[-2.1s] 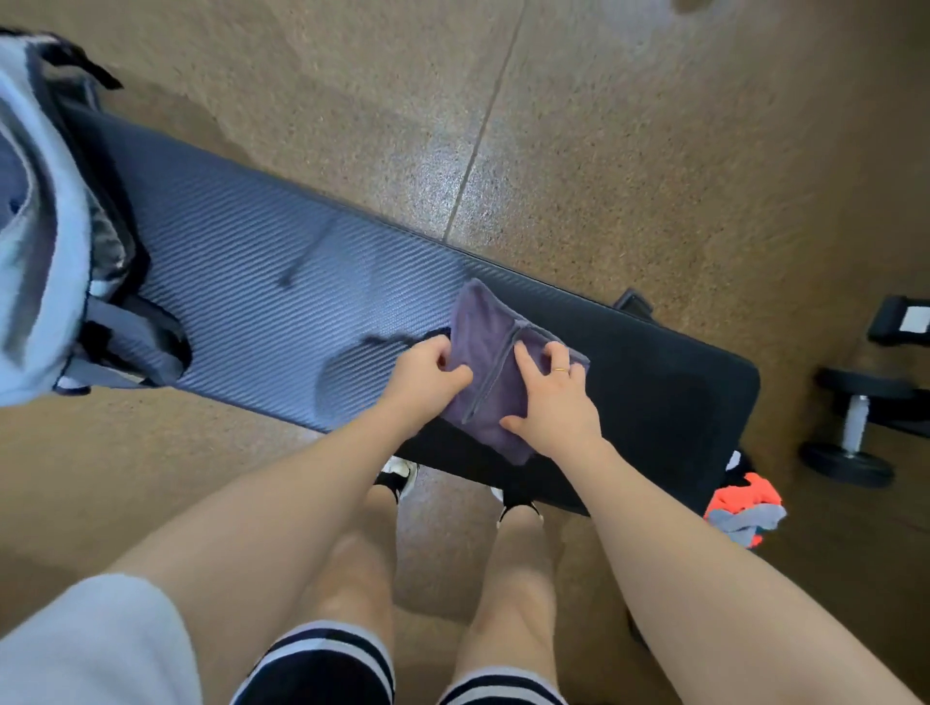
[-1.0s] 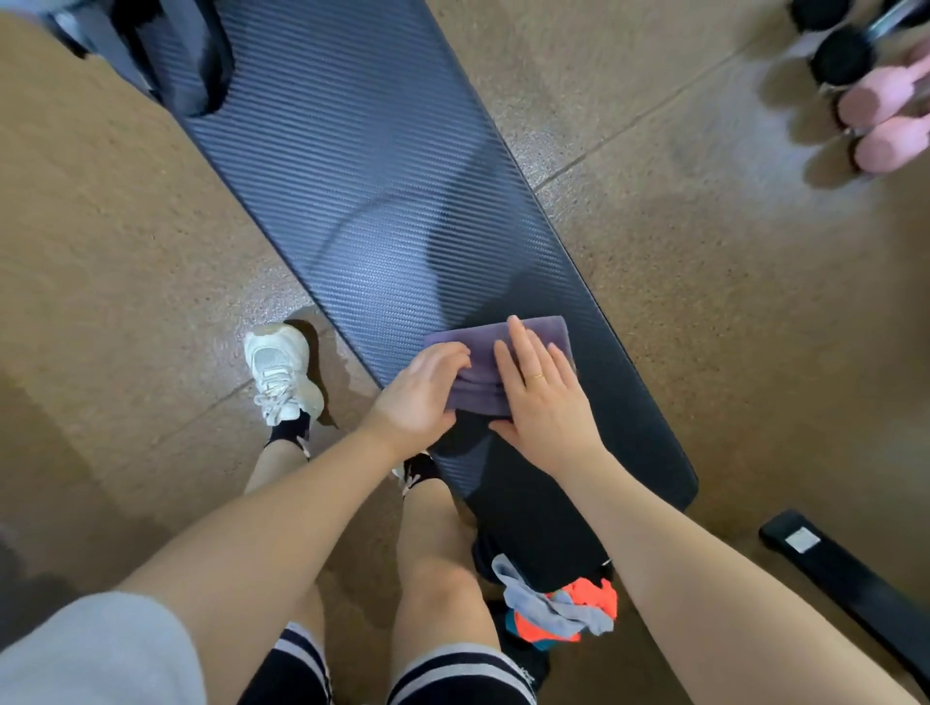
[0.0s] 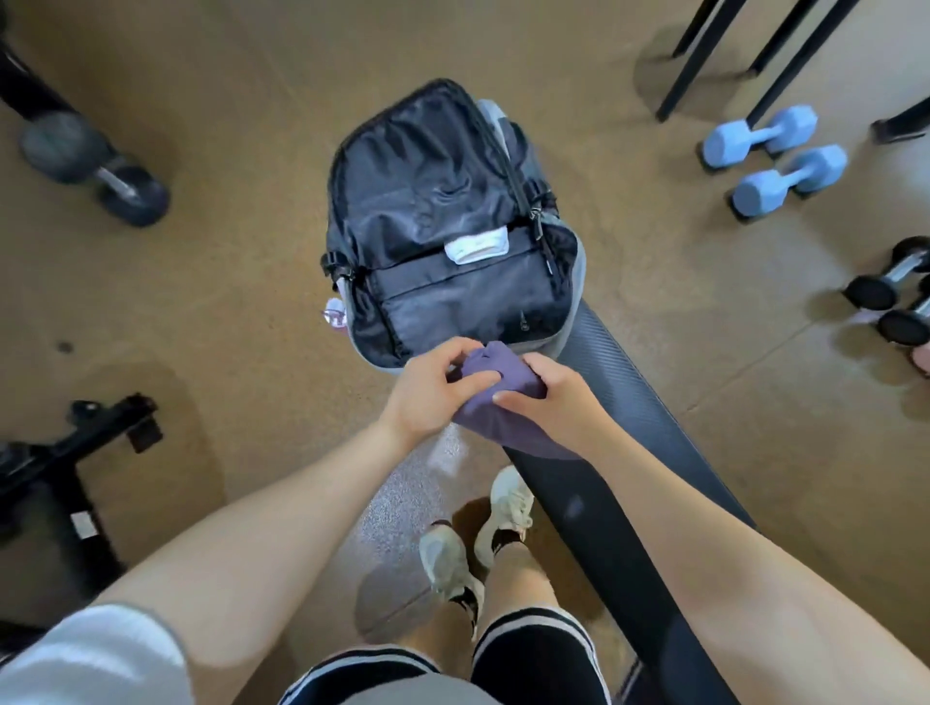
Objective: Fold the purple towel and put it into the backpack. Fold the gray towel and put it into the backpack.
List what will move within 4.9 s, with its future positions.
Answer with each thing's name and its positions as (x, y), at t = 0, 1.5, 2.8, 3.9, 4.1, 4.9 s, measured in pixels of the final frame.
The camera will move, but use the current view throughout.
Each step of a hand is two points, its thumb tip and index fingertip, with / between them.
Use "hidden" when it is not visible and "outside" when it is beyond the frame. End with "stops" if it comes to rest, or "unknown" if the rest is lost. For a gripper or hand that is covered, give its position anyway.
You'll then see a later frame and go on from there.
purple towel: (498, 392) (395, 227) hidden hidden hidden hidden
gray and black backpack: (450, 240) (461, 261) (428, 243) stops
left hand: (498, 376)/(492, 357) (393, 220)/(402, 208) (686, 477)/(681, 479) outside outside outside
right hand: (492, 394)/(505, 378) (427, 254)/(439, 274) (670, 649)/(664, 668) outside outside outside

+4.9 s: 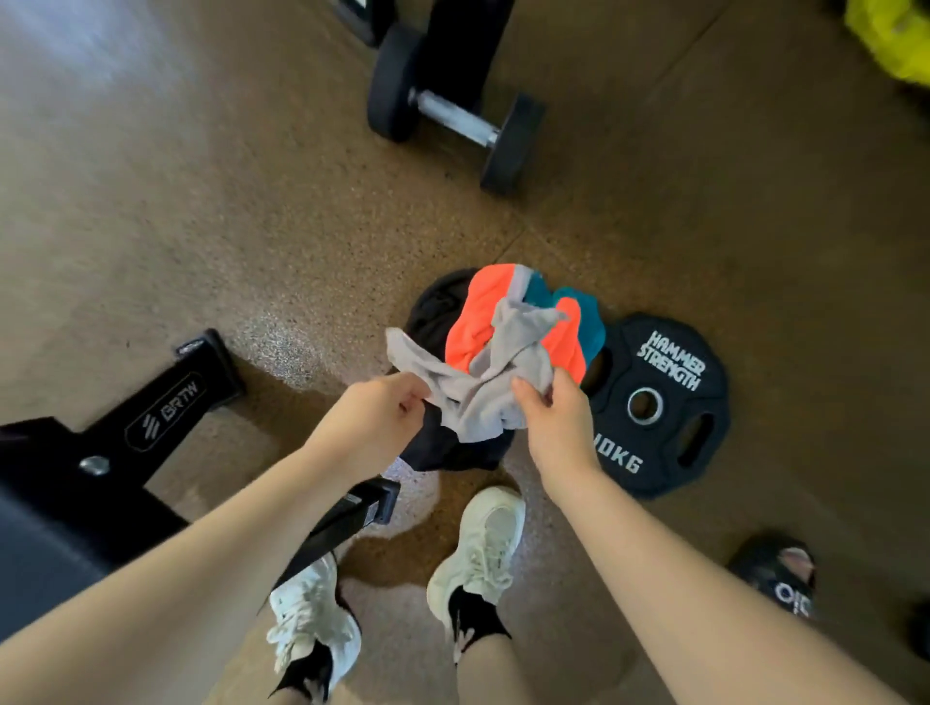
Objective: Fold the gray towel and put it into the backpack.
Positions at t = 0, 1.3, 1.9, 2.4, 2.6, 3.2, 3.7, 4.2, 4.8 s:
gray towel: (487, 375) hidden hidden outside outside outside outside outside outside

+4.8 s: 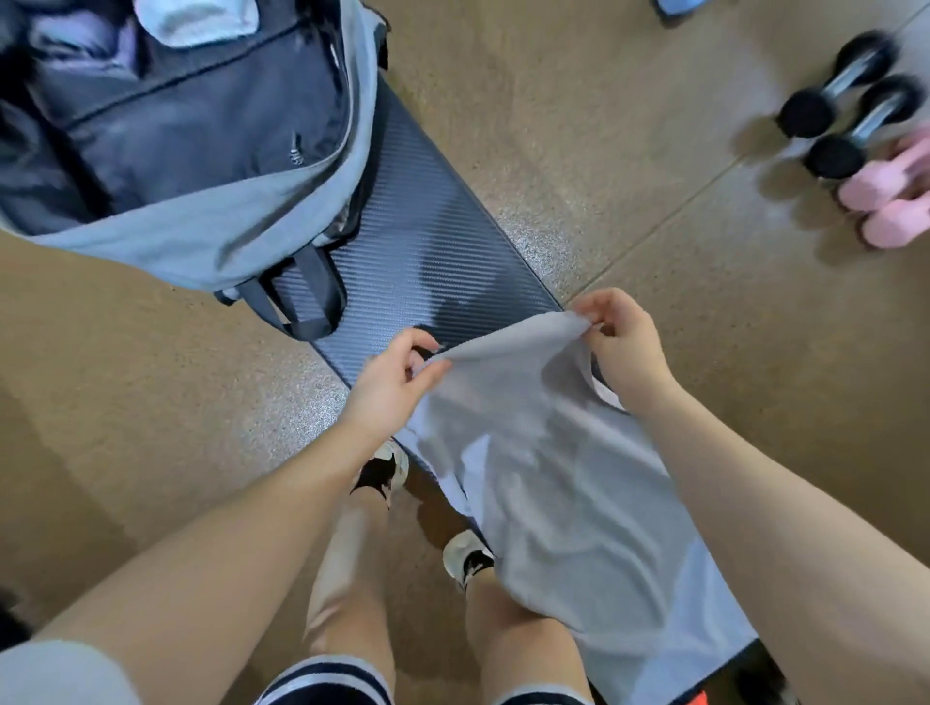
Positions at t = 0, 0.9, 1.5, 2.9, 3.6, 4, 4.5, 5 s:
gray towel: (567, 494) (485, 384) (502, 380) (464, 370) (580, 467) (575, 458) (571, 465) (580, 465)
left hand: (447, 360)/(439, 351) (335, 279)/(331, 247) (418, 416)/(433, 320) (324, 219)/(316, 224) (648, 621)/(623, 584) (605, 572)/(573, 575) (614, 415)/(617, 353) (604, 412)/(629, 363)
right hand: (596, 338)/(574, 312) (503, 199)/(506, 184) (549, 400)/(584, 356) (540, 162)/(534, 176) (725, 479)/(720, 473) (709, 469)/(702, 473) (691, 453)/(680, 469) (691, 451)/(713, 441)

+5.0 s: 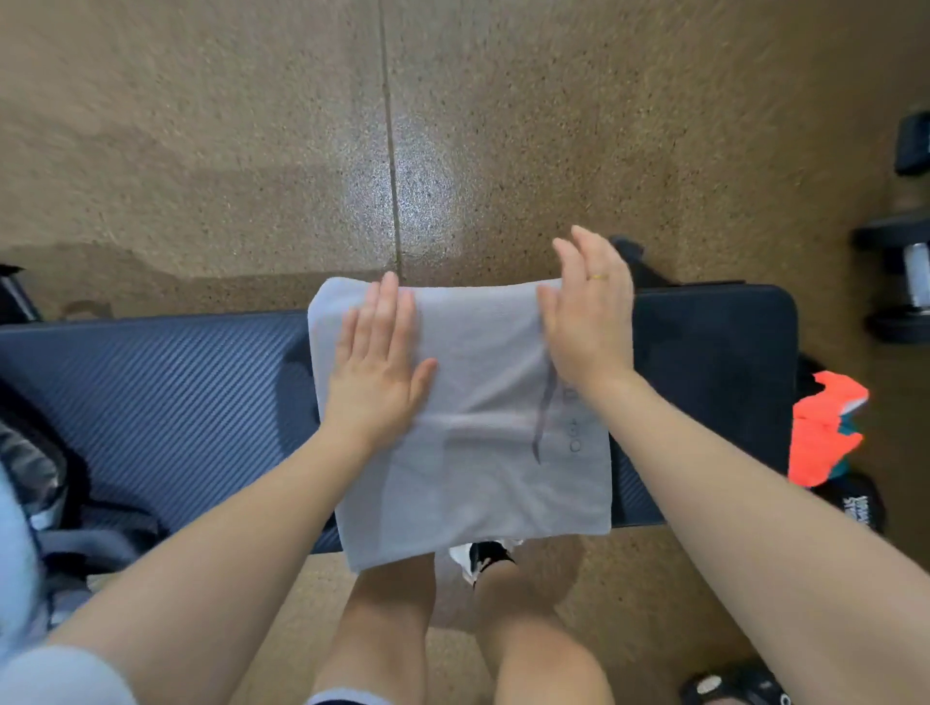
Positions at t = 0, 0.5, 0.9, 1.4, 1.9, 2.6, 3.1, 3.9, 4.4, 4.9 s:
gray towel: (465, 414) (463, 412) (463, 415) (455, 422) (461, 489) (450, 415) (438, 389) (452, 383) (441, 389) (405, 390)
left hand: (431, 352)/(402, 287) (424, 458)/(379, 388) (367, 524)/(366, 535) (369, 567)/(371, 557) (327, 600)/(313, 621) (296, 393)/(304, 417) (334, 354)/(333, 329) (459, 449)/(442, 354) (495, 388)/(490, 333) (385, 381)/(390, 353)
right hand: (547, 285)/(560, 250) (583, 427)/(608, 374) (591, 489)/(599, 517) (570, 532)/(573, 514) (613, 576)/(626, 567) (592, 352)/(588, 355) (528, 338)/(543, 300) (577, 377)/(605, 345) (537, 398)/(547, 339) (438, 418)/(414, 341)

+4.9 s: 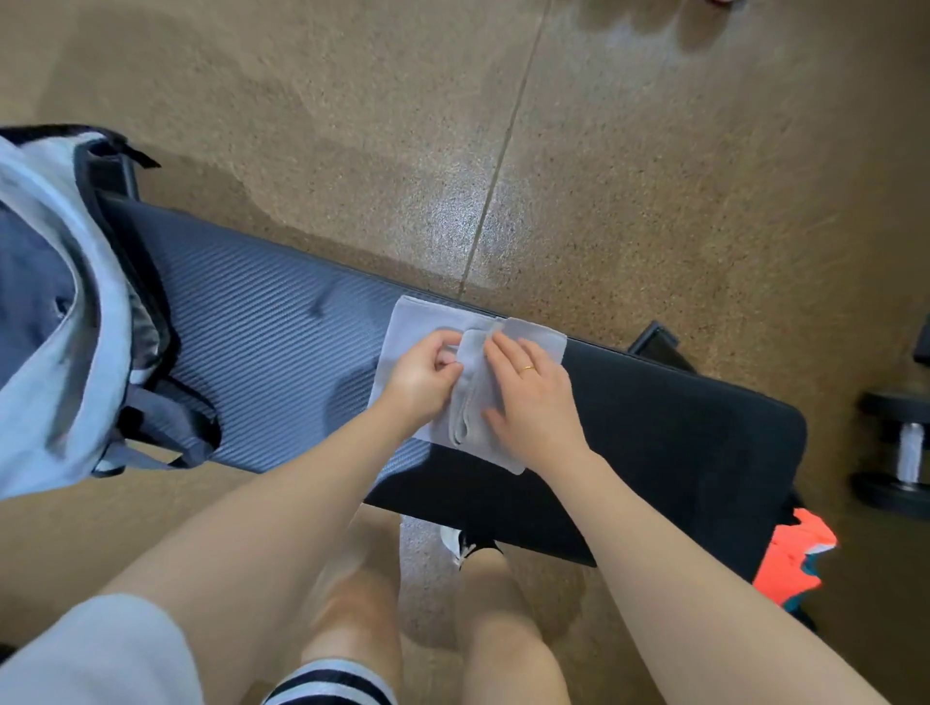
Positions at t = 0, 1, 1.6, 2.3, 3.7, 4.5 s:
gray towel: (468, 381) (500, 395) (490, 407) outside outside outside
gray and black backpack: (73, 313) (73, 313) (73, 313) (73, 313) outside outside
left hand: (454, 367)/(465, 346) (504, 417)/(498, 407) (473, 504)/(475, 436) (100, 489)/(113, 412) outside outside
right hand: (488, 413)/(492, 343) (539, 416)/(556, 349) (528, 417)/(500, 389) (177, 444)/(167, 416) outside outside

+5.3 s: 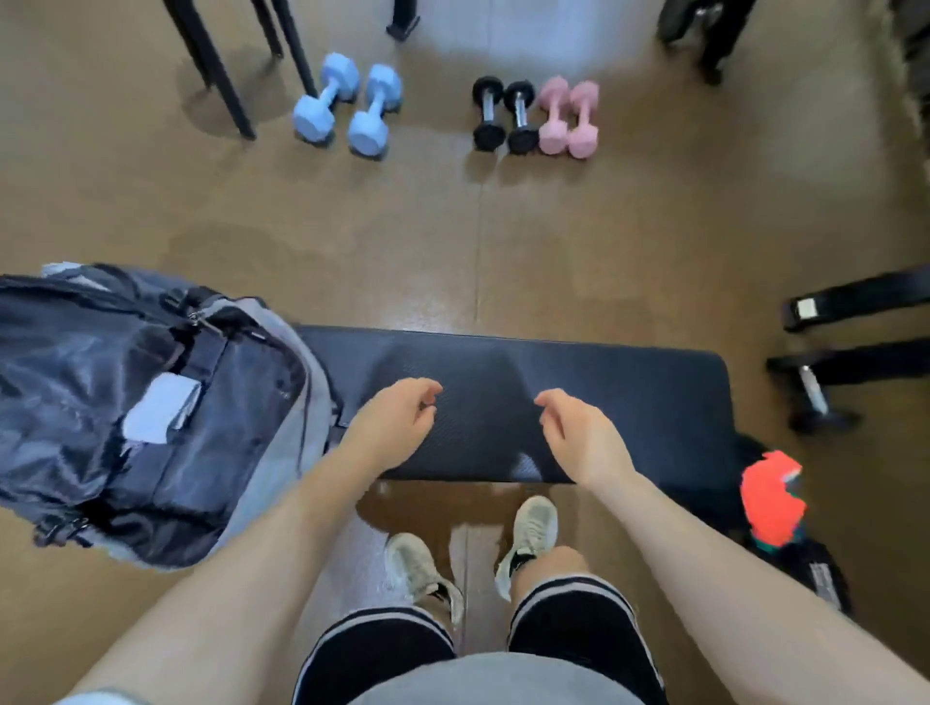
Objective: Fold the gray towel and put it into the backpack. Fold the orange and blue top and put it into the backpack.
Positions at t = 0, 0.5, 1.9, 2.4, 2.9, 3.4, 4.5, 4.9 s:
orange and blue top: (772, 499) (772, 499) (838, 480) outside outside outside outside outside
left hand: (429, 403)/(439, 381) (796, 437)/(790, 433) (798, 446)/(793, 444) outside outside outside outside outside
right hand: (549, 408)/(538, 393) (882, 527)/(858, 513) (830, 487)/(832, 486) outside outside outside outside outside

